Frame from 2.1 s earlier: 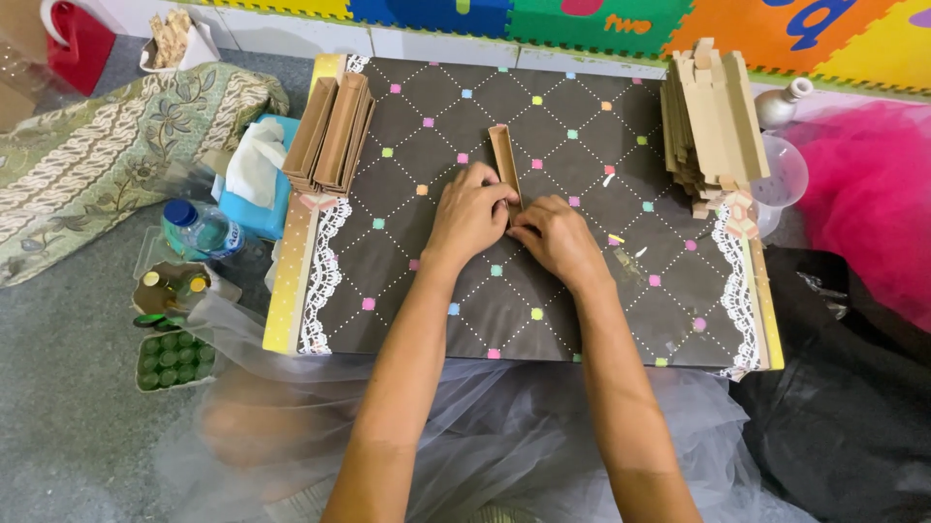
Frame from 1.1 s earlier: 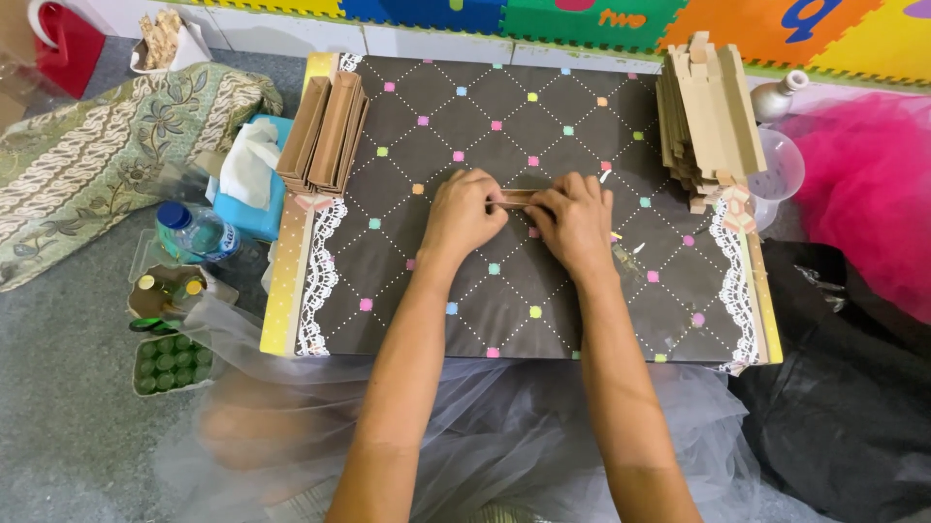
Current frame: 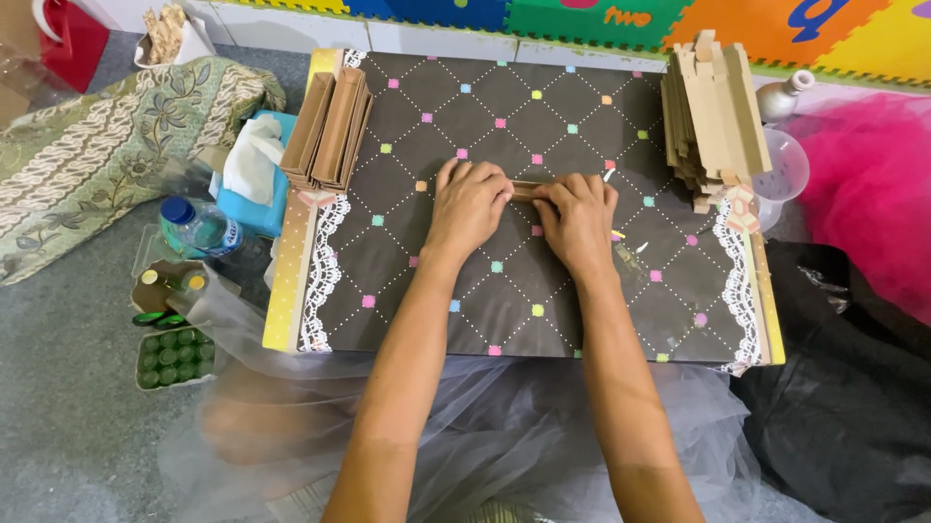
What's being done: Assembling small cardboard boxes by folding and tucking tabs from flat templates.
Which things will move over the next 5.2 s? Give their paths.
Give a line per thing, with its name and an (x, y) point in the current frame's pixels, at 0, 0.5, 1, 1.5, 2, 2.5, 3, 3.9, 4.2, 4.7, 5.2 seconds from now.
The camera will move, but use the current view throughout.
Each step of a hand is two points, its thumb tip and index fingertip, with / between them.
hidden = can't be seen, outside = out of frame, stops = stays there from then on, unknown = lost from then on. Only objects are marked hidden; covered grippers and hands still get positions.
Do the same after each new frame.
narrow brown cardboard box: (524, 190) (525, 193) (524, 192) (521, 194) (526, 182) (501, 184) (499, 203) (505, 197) (502, 195) (503, 199) (492, 203)
left hand: (506, 198)/(506, 195) (513, 201)/(514, 198) (510, 203)/(508, 201) (488, 207)/(497, 190) (495, 225)/(494, 214) (491, 226)/(500, 216) (488, 216)/(490, 210) (484, 209)/(487, 204) (488, 210)/(487, 205) (486, 209)/(488, 205) (423, 214)/(443, 194)
right hand: (537, 206)/(539, 200) (536, 207)/(541, 202) (536, 209)/(540, 204) (535, 208)/(537, 202) (506, 218)/(504, 208) (504, 227)/(508, 209) (517, 225)/(517, 213) (529, 211)/(535, 196) (532, 211)/(543, 192) (531, 209)/(533, 197) (536, 209)/(536, 205)

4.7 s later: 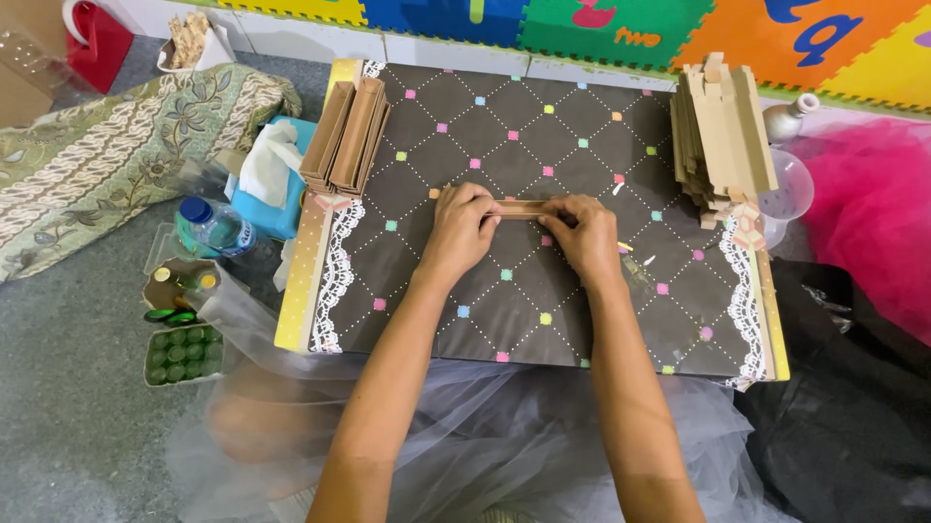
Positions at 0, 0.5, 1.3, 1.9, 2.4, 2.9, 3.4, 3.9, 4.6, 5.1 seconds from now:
narrow brown cardboard box: (514, 209) (502, 213) (500, 216) (501, 215) (504, 219) (505, 221) (495, 220) (494, 197) (509, 217) (508, 219)
left hand: (496, 219)/(498, 214) (435, 221)/(455, 203) (452, 232)/(457, 220) (456, 223)/(468, 216) (477, 225)/(482, 223) (496, 233)/(492, 230) (501, 234)/(501, 229) (485, 226)/(495, 221) (490, 235)/(488, 231) (487, 230)/(486, 227)
right hand: (540, 220)/(543, 209) (545, 220)/(545, 216) (546, 220)/(546, 215) (545, 226)/(545, 221) (536, 231)/(537, 221) (513, 234)/(515, 228) (510, 242)/(514, 235) (489, 253)/(503, 246) (509, 233)/(510, 227) (518, 237)/(526, 231)

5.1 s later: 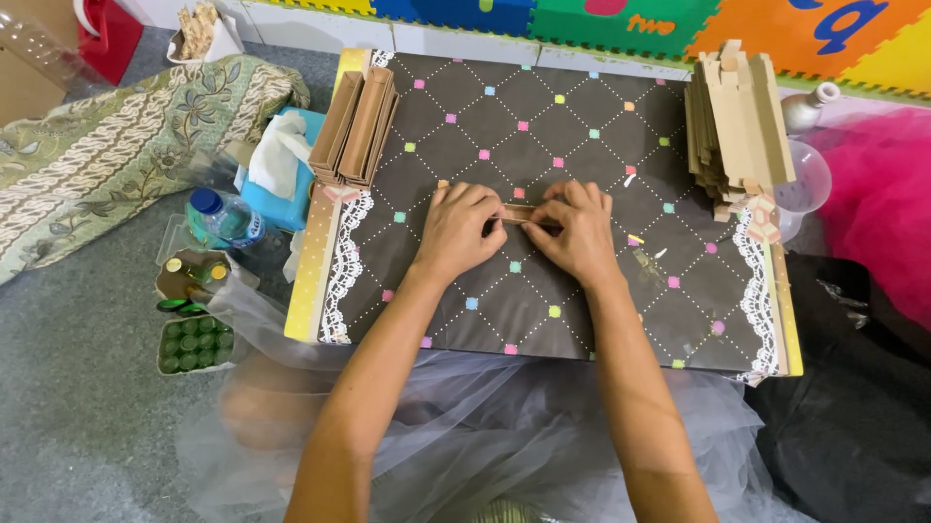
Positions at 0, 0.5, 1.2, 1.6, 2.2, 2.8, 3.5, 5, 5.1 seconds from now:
narrow brown cardboard box: (518, 212) (516, 214) (493, 195) (518, 180) (527, 210) (517, 212) (508, 209) (513, 175) (525, 176)
right hand: (528, 230)/(536, 224) (534, 228)/(539, 222) (510, 249)/(524, 237) (510, 251)/(520, 226) (521, 226)/(528, 217) (529, 226)/(537, 220) (541, 227)/(545, 217) (519, 238)/(520, 226) (519, 240)/(522, 223)

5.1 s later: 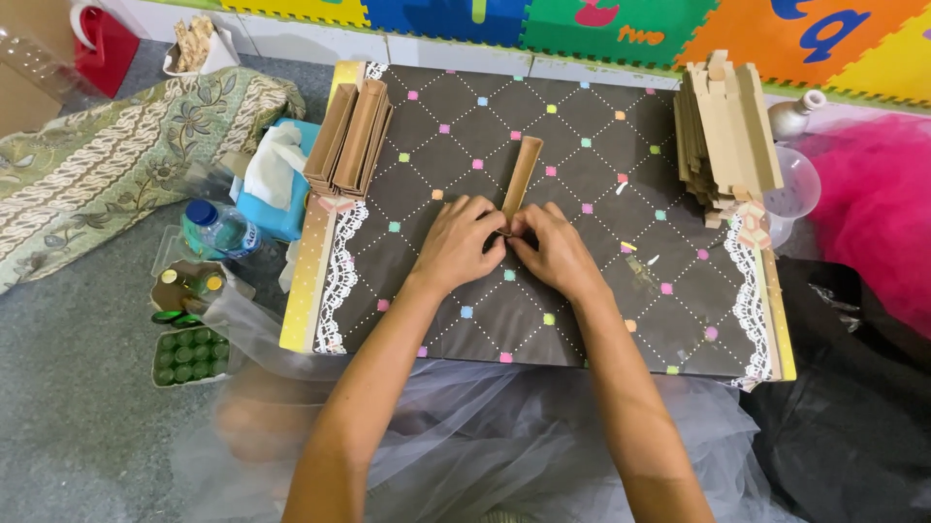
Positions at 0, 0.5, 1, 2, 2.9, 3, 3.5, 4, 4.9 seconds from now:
narrow brown cardboard box: (518, 185) (537, 203) (513, 218) (500, 221) (532, 202) (533, 209) (505, 216) (499, 215) (477, 208)
left hand: (498, 240)/(499, 231) (497, 237)/(492, 235) (484, 229)/(482, 225) (488, 228)/(490, 226) (496, 234)/(491, 232) (492, 235)/(488, 233) (482, 227)/(480, 222) (474, 224)/(474, 219) (489, 231)/(488, 231)
right hand: (514, 248)/(515, 231) (522, 232)/(523, 220) (527, 232)/(534, 226) (517, 247)/(525, 239) (515, 232)/(516, 219) (516, 228)/(518, 220) (526, 233)/(531, 229) (534, 233)/(535, 223) (509, 251)/(512, 243)

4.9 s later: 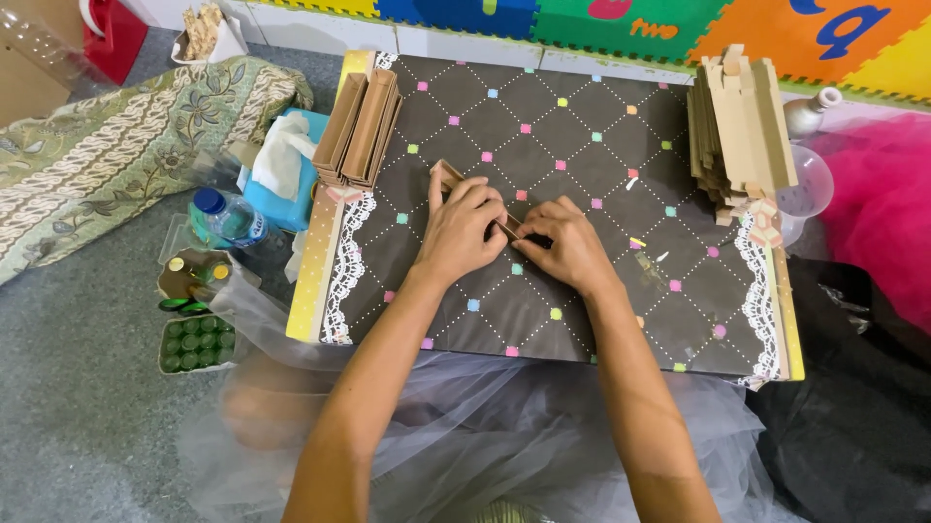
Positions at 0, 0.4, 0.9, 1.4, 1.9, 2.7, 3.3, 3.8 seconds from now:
narrow brown cardboard box: (486, 202) (503, 180) (545, 193) (527, 217) (520, 213) (506, 213) (512, 222) (505, 213)
left hand: (497, 225)/(496, 225) (501, 237)/(507, 224) (503, 236)/(498, 227) (500, 234)/(497, 230) (489, 226)/(489, 222) (481, 220)/(484, 218) (505, 235)/(502, 230) (473, 222)/(492, 205)
right hand: (517, 246)/(520, 238) (512, 245)/(516, 234) (512, 241)/(512, 218) (530, 229)/(534, 224) (537, 228)/(546, 222) (541, 232)/(545, 226) (517, 237)/(522, 229) (529, 222)/(532, 221)

